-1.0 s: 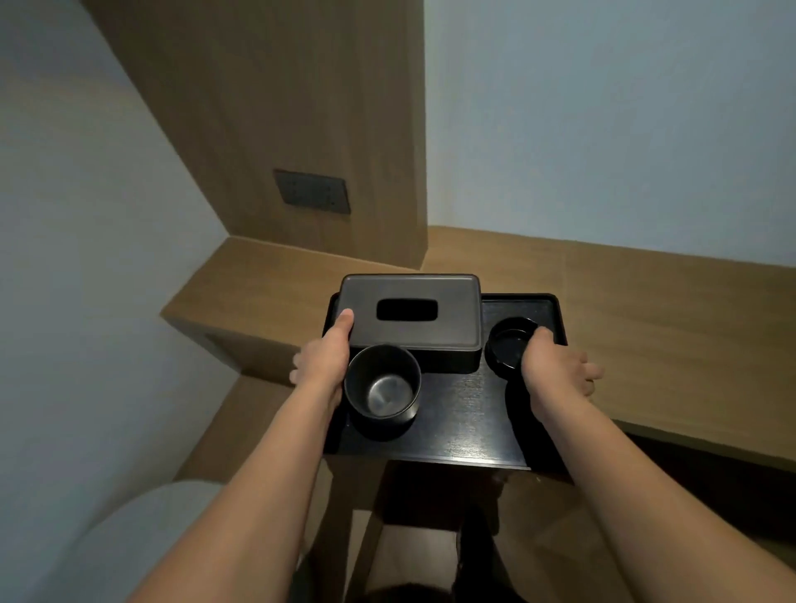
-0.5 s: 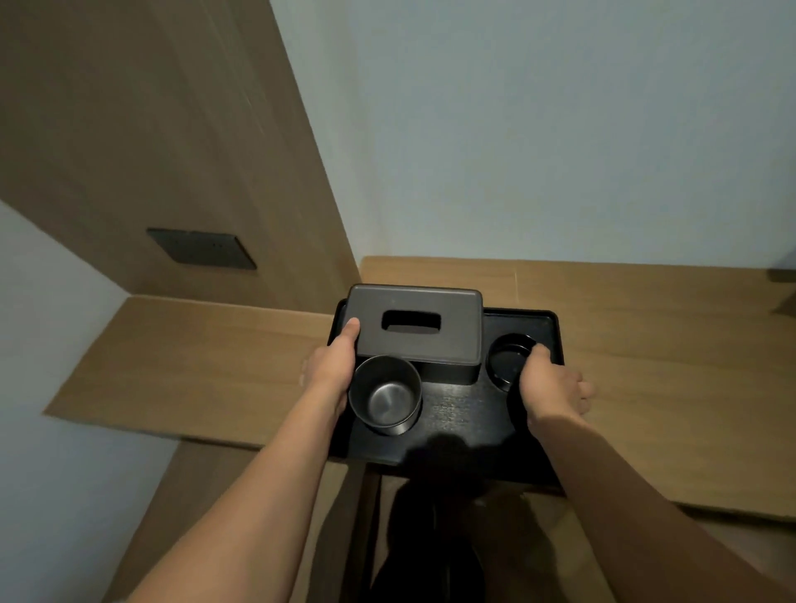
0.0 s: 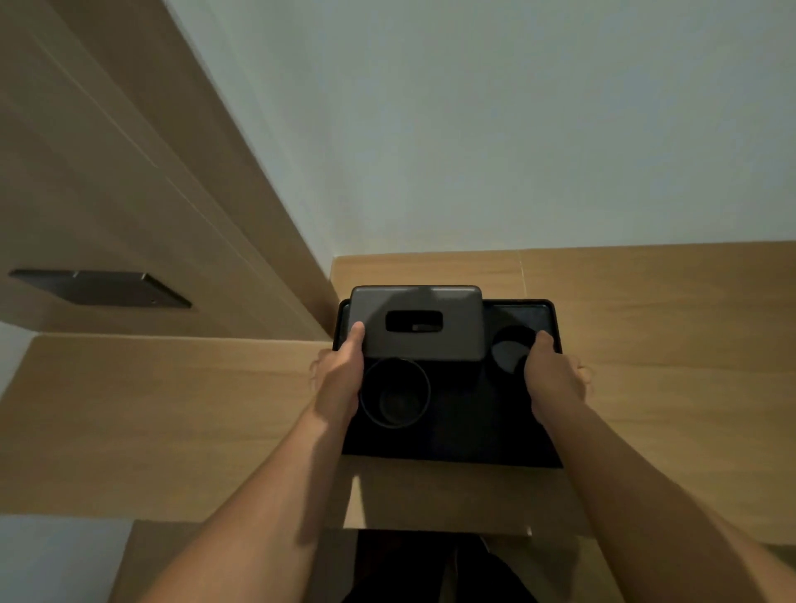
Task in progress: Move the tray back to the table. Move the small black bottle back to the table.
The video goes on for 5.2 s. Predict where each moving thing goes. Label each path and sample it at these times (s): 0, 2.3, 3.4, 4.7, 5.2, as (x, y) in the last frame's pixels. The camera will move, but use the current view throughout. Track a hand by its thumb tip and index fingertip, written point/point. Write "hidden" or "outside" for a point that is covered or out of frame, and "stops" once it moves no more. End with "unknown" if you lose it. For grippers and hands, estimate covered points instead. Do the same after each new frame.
black tray with tissue box, cup and ashtray: (448, 379) (443, 318) hidden hidden hidden
left hand: (351, 321)/(348, 354) (588, 371)/(564, 370) outside unknown
right hand: (549, 333)/(569, 365) (728, 474)/(715, 470) unknown

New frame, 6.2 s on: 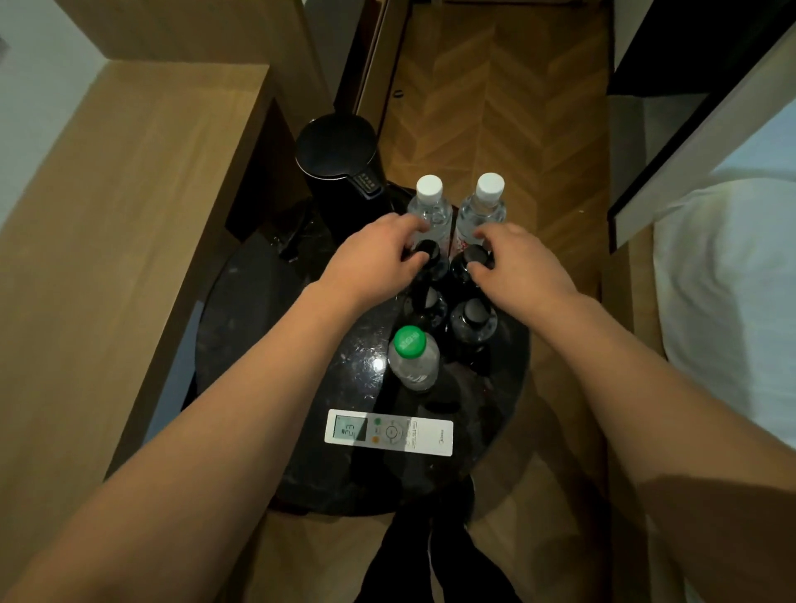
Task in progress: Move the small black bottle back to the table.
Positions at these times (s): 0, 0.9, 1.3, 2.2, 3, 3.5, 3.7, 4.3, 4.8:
small black bottle: (428, 261) (386, 246) (333, 254) (87, 526) outside hidden hidden hidden hidden
small black bottle: (471, 266) (468, 250) (419, 234) (130, 459) outside hidden hidden hidden hidden
left hand: (425, 252)/(428, 222) (396, 243)/(384, 225) (342, 247)/(326, 228) (51, 537)/(21, 536) unknown
right hand: (470, 260)/(474, 231) (457, 251)/(471, 235) (403, 233)/(420, 207) (91, 483)/(81, 440) unknown

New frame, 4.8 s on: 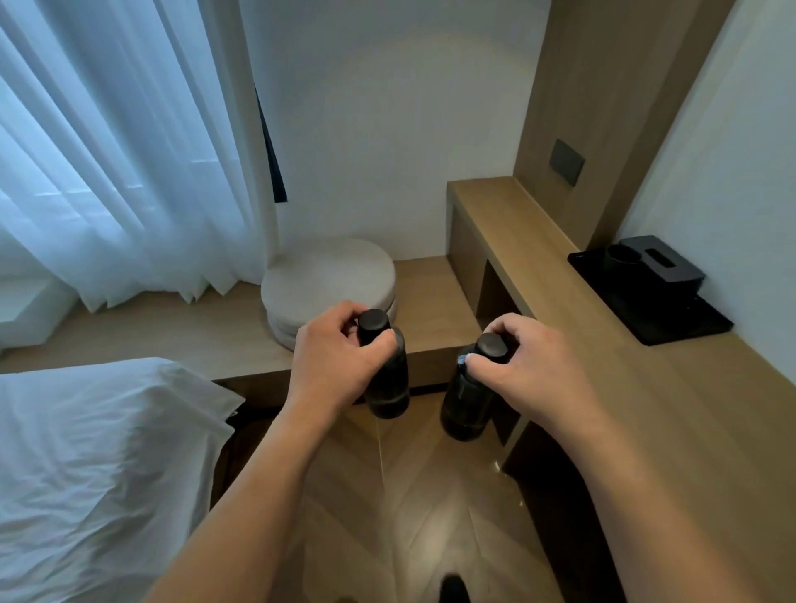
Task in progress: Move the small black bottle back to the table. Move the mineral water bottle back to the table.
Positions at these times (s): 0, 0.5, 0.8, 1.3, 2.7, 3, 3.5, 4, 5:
small black bottle: (383, 366) (376, 218) (373, 182) (396, 145) (749, 253) (774, 289) (773, 302) (768, 255) hidden
small black bottle: (473, 389) (435, 235) (419, 204) (428, 165) (767, 293) (790, 315) (795, 318) (791, 262) hidden
left hand: (392, 332)/(381, 323) (380, 205)/(378, 196) (378, 173)/(375, 164) (402, 140)/(400, 134) (764, 245)/(766, 241) (791, 284)/(790, 282) (783, 299)/(782, 295) (758, 242)/(778, 238) outside
right hand: (461, 362)/(476, 345) (424, 221)/(435, 215) (414, 191)/(422, 186) (427, 155)/(435, 151) (773, 292)/(789, 295) outside outside (781, 277)/outside outside

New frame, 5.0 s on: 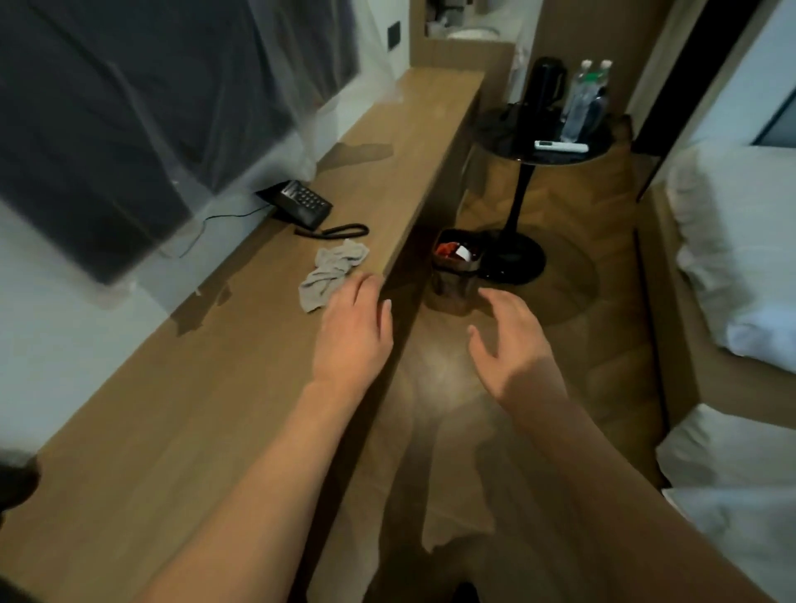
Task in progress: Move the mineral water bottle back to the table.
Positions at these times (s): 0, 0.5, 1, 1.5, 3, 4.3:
small black bottle: hidden hidden hidden hidden (584, 90) (479, 80)
small black bottle: (597, 112) (597, 112) (597, 112) (597, 112) (595, 105) (487, 76)
left hand: (387, 300)/(379, 277) (555, 227)/(549, 209) (566, 133)/(563, 124) (583, 102)/(581, 95) (592, 90)/(582, 91) (476, 71)/(470, 73)
right hand: (469, 327)/(478, 289) (629, 254)/(638, 225) (623, 149)/(633, 129) (623, 114)/(630, 101) (593, 94)/(598, 93) (486, 63)/(479, 60)

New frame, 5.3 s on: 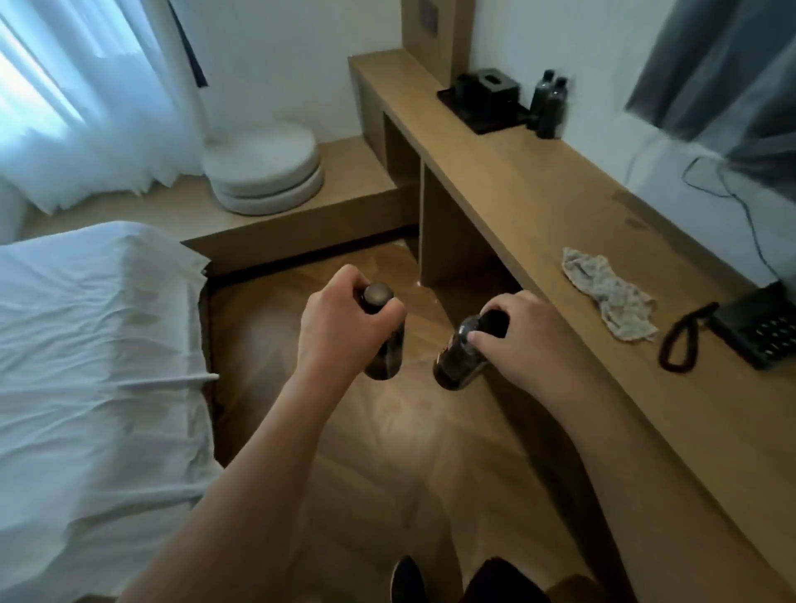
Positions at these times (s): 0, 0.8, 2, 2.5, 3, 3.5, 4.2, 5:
small black bottle: (382, 333) (309, 174) (243, 67) (277, 41) (363, 34) (402, 60) (479, 73) (565, 123)
small black bottle: (466, 352) (353, 155) (270, 55) (297, 32) (363, 30) (398, 55) (480, 78) (563, 117)
left hand: (400, 299)/(378, 297) (305, 128)/(291, 131) (238, 34)/(229, 32) (273, 10)/(265, 8) (356, 3)/outside (396, 18)/(396, 17) (479, 31)/(481, 31) (568, 90)/(568, 90)
right hand: (468, 330)/(476, 312) (352, 153)/(354, 142) (269, 50)/(271, 47) (296, 28)/(299, 24) (363, 21)/(370, 17) (401, 39)/(410, 38) (485, 59)/(495, 60) (566, 101)/(574, 100)

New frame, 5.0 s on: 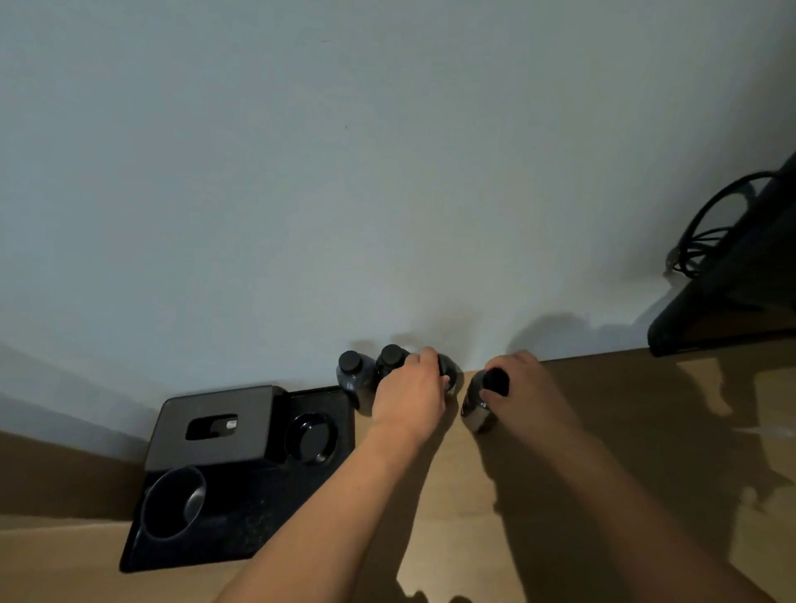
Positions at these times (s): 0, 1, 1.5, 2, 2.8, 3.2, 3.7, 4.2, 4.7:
small black bottle: (484, 399) (474, 363) (475, 369) (475, 369) hidden hidden hidden hidden hidden
left hand: (446, 370)/(432, 361) (435, 360)/(423, 340) (426, 414)/(418, 384) outside/(722, 591) unknown
right hand: (482, 391)/(485, 377) (473, 364)/(478, 325) (489, 438)/(498, 390) outside unknown

